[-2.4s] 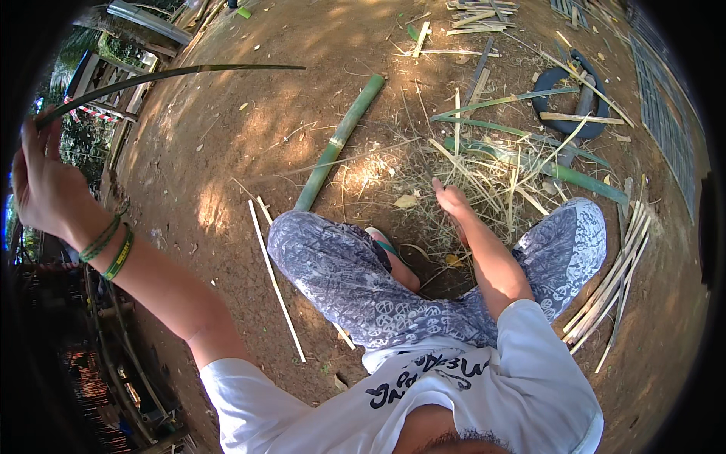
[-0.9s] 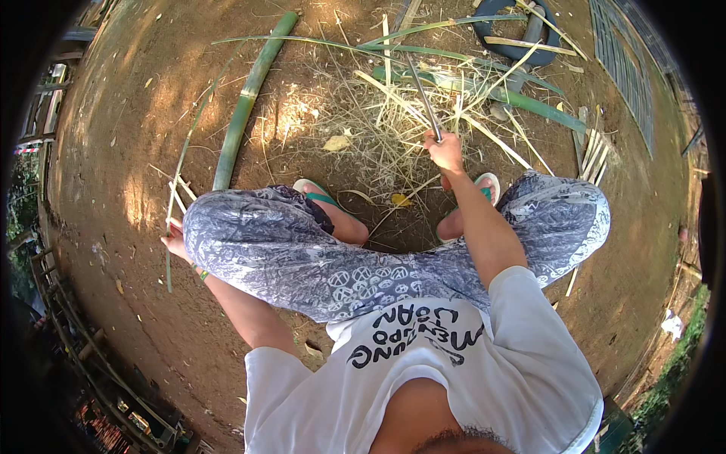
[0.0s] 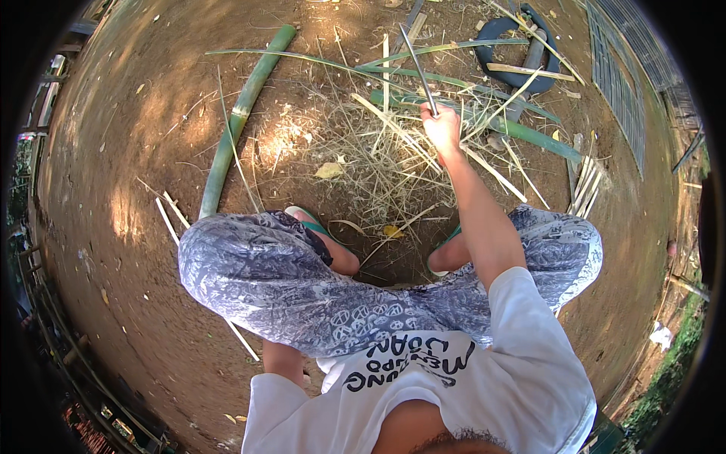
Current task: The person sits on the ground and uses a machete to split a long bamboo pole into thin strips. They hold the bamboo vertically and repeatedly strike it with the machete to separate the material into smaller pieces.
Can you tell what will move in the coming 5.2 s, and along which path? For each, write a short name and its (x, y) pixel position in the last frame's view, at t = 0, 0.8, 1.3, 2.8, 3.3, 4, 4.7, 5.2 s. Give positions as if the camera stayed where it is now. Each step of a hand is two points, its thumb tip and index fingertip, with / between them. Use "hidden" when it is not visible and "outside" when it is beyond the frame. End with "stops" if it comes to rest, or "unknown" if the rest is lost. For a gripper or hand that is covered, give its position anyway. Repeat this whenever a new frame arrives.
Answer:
machete with wooden handle: (422, 79) (351, 52) (362, 46) (380, 148) (401, 134) (391, 140) (379, 145) (377, 151)
green and pale bamboo strip: (318, 60) (290, 65) (326, 57) (334, 106) (376, 102) (366, 118) (359, 129) (359, 138)
green and pale bamboo strip: hidden hidden hidden (350, 100) (339, 70) (335, 125) (345, 134) (350, 140)
left hand: (245, 266)/(250, 265) (286, 233)/(287, 241) (301, 210)/(303, 216) (364, 158)/(354, 159) (359, 146)/(362, 152) (357, 184)/(355, 183) (361, 197)/(364, 195) (365, 202)/(367, 201)
right hand: (425, 111)/(422, 107) (365, 74)/(371, 78) (341, 65)/(343, 59) (380, 180)/(379, 175) (390, 168)/(389, 167) (378, 166)/(379, 163) (370, 174)/(371, 173) (369, 179)/(370, 178)

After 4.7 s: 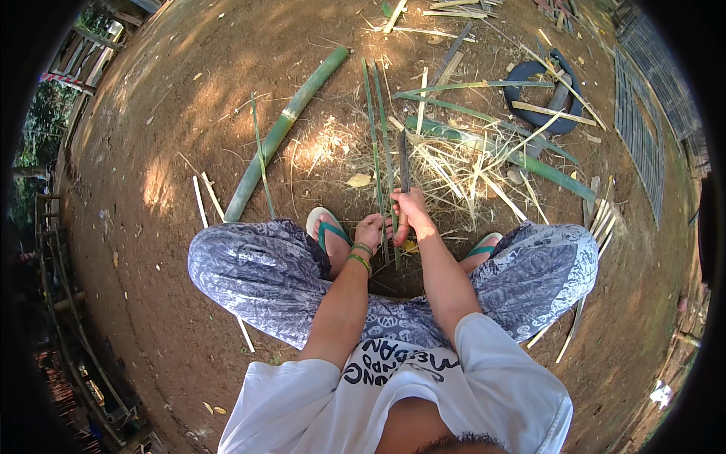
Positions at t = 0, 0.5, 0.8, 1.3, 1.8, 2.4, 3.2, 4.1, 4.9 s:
machete with wooden handle: (404, 168) (402, 173) (402, 172) (402, 173) (402, 172) (402, 171) (336, 98) (429, 97) (424, 205)
green and pale bamboo strip: (386, 148) (385, 156) (386, 162) (385, 163) (383, 158) (384, 154) (278, 104) (287, 132) (287, 132)
green and pale bamboo strip: (374, 153) (378, 160) (378, 164) (378, 164) (378, 160) (376, 157) (357, 153) (407, 122) (388, 108)
left hand: (380, 215)/(384, 214) (383, 221)/(385, 221) (383, 221)/(385, 222) (384, 221)/(385, 224) (384, 222)/(385, 223) (382, 221)/(383, 223) (367, 207)/(359, 207) (401, 202)/(413, 185) (380, 171)/(401, 143)
right hand: (392, 194)/(393, 193) (390, 199)/(391, 198) (390, 200)/(391, 200) (388, 197)/(389, 197) (387, 198)/(389, 198) (386, 198)/(388, 196) (342, 130)/(344, 127) (460, 126)/(484, 121) (462, 227)/(490, 193)

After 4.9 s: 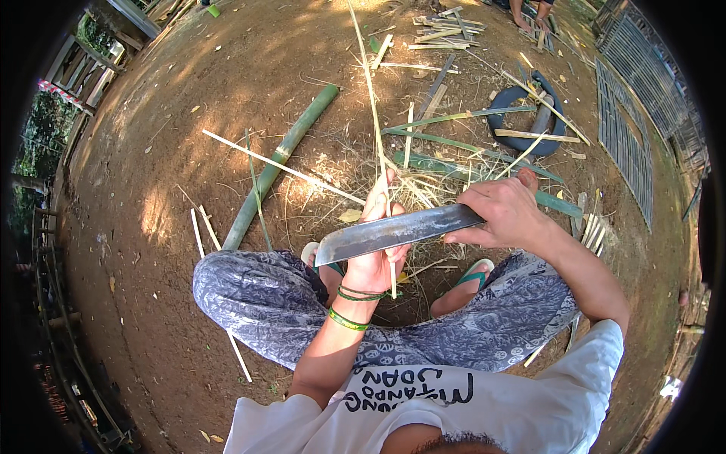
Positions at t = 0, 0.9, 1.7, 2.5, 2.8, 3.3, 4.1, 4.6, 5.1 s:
machete with wooden handle: (414, 227) (405, 218) (400, 198) (442, 88) (481, 47) (413, 172) (395, 213) (391, 224) (409, 141)
green and pale bamboo strip: (379, 142) (415, 136) (401, 111) (442, 132) (449, 136) (400, 117) (382, 112) (400, 119) (415, 149)
left hand: (373, 198)/(391, 172) (350, 202)/(413, 179) (388, 221)/(411, 213) (412, 278)/(418, 240) (401, 297)/(410, 262) (385, 217)/(403, 187) (390, 207)/(390, 176) (356, 201)/(399, 173) (362, 235)/(421, 203)
right hand: (449, 244)/(473, 212) (446, 231)/(478, 197) (438, 218)/(468, 183) (474, 127)/(498, 125) (507, 81)/(517, 100) (451, 189)/(472, 171) (436, 230)/(461, 196) (430, 239)/(460, 200) (451, 173)/(485, 157)

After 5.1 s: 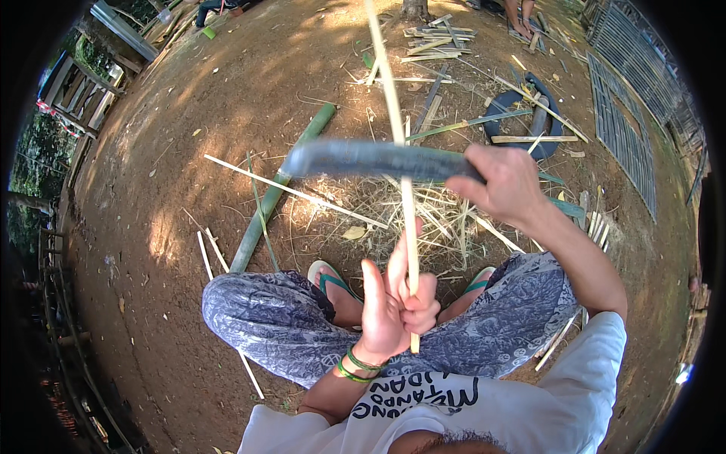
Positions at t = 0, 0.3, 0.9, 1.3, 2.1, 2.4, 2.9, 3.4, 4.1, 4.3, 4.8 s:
machete with wooden handle: (399, 161) (418, 113) (407, 150) (391, 159) (373, 117) (378, 106) (391, 106) (373, 113) (405, 109) (409, 107) (423, 85)
green and pale bamboo strip: (404, 170) (408, 165) (392, 193) (410, 195) (383, 160) (396, 170) (410, 169) (408, 174) (428, 169) (430, 166) (451, 152)
left hand: (355, 259)/(414, 223) (407, 247)/(409, 207) (386, 187)/(386, 180) (394, 189)/(368, 170) (385, 169)/(403, 165) (400, 181)/(406, 163) (412, 182)/(418, 161) (413, 183)/(421, 171) (440, 173)/(431, 155) (441, 169)/(433, 154) (461, 158)/(455, 142)
right hand: (442, 191)/(478, 171) (477, 150)/(482, 162) (434, 245)/(438, 226) (435, 241)/(444, 229) (474, 200)/(424, 165) (487, 199)/(418, 154) (480, 193)/(423, 155) (476, 200)/(425, 163) (487, 188)/(439, 165) (482, 189)/(441, 164) (505, 177)/(462, 145)

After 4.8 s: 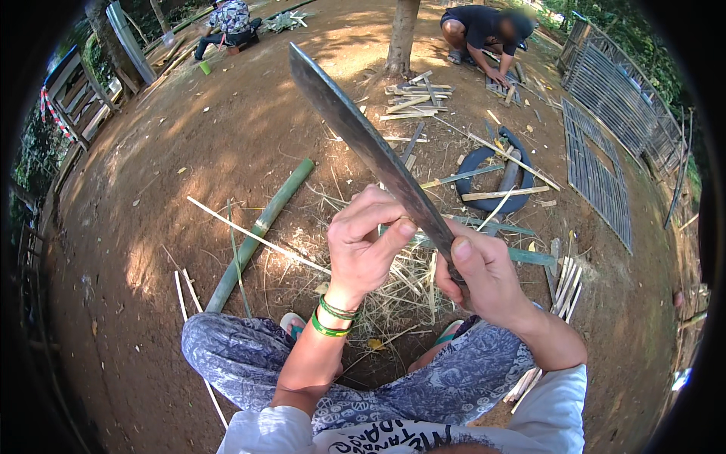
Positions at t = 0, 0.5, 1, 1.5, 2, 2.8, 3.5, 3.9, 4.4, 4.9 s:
machete with wooden handle: (386, 165) (375, 178) (389, 175) (381, 172) (379, 161) (368, 163) (446, 106) (391, 88) (381, 82) (361, 75)
green and pale bamboo strip: (408, 220) (397, 220) (405, 221) (408, 218) (408, 213) (412, 203) (313, 105) (298, 117) (336, 120) (358, 138)
left hand: (417, 225)/(412, 211) (405, 227)/(405, 217) (408, 225)/(407, 220) (407, 221)/(409, 217) (410, 216)/(412, 211) (412, 206)/(417, 202) (310, 82)/(328, 71) (286, 75)/(315, 69) (320, 120)/(343, 116) (347, 137)/(355, 142)
right hand: (450, 242)/(418, 214) (437, 234)/(407, 222) (441, 218)/(421, 241) (438, 221)/(418, 226) (435, 213)/(422, 223) (432, 213)/(420, 204) (477, 116)/(432, 139) (409, 133)/(402, 146) (410, 150)/(381, 130) (409, 168)/(387, 151)

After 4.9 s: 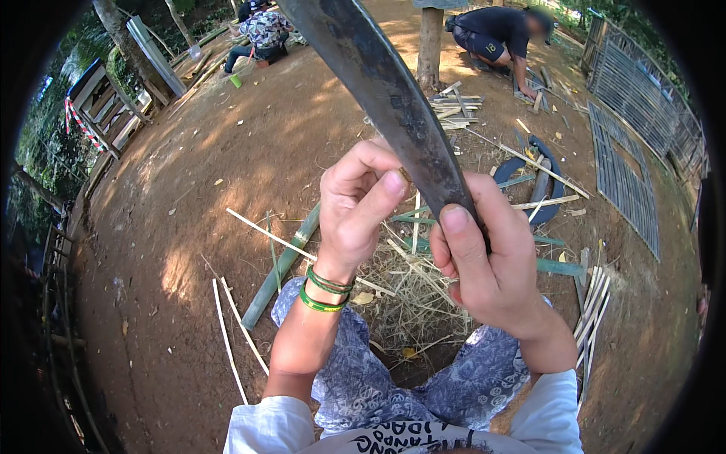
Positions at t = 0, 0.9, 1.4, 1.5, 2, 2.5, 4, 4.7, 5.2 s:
machete with wooden handle: (406, 119) (409, 130) (426, 130) (430, 128) (440, 140) (458, 151) (447, 131) (449, 132) (458, 140)
green and pale bamboo strip: (404, 175) (430, 180) (443, 179) (441, 177) (438, 169) (433, 162) (450, 172) (385, 175) (385, 179)
left hand: (395, 175)/(401, 178) (430, 180)/(426, 183) (442, 176)/(441, 180) (440, 178)/(438, 183) (439, 168)/(441, 175) (430, 166)/(439, 167) (446, 174)/(449, 166) (446, 168)/(441, 163) (485, 333)/(475, 320)
right hand: (450, 206)/(430, 188) (449, 206)/(460, 194) (463, 203)/(471, 192) (463, 201)/(471, 192) (461, 197)/(471, 179) (468, 184)/(467, 201) (467, 189)/(469, 180) (453, 202)/(458, 178) (461, 175)/(440, 185)

